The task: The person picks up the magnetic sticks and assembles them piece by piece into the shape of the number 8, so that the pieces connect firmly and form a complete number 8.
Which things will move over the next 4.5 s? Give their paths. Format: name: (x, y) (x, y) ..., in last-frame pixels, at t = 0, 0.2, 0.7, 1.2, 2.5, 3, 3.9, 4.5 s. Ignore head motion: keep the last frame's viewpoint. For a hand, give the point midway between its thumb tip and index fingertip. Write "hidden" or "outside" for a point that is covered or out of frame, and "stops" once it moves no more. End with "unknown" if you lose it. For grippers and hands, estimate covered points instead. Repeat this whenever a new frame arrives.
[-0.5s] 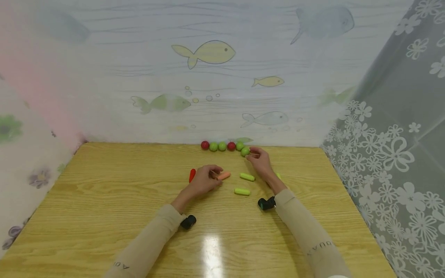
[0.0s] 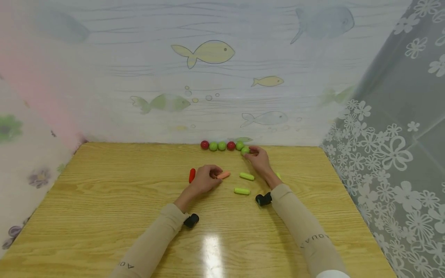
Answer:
green magnetic ball: (245, 151) (246, 152) (246, 152) (252, 153) (244, 162) (241, 169) (238, 168) (235, 167)
right hand: (244, 150) (244, 151) (245, 152) (250, 152) (243, 162) (242, 168) (238, 168) (235, 166)

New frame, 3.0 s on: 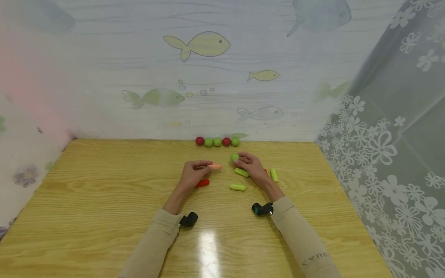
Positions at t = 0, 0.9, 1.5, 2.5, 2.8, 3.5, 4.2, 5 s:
pink magnetic stick: (215, 166) (214, 162) (214, 156) (218, 167) stops
green magnetic ball: (234, 158) (231, 157) (229, 155) (230, 165) stops
left hand: (210, 165) (210, 161) (210, 156) (214, 166) (214, 167) (214, 168) (209, 164) (199, 157)
right hand: (235, 157) (231, 157) (229, 155) (229, 164) stops

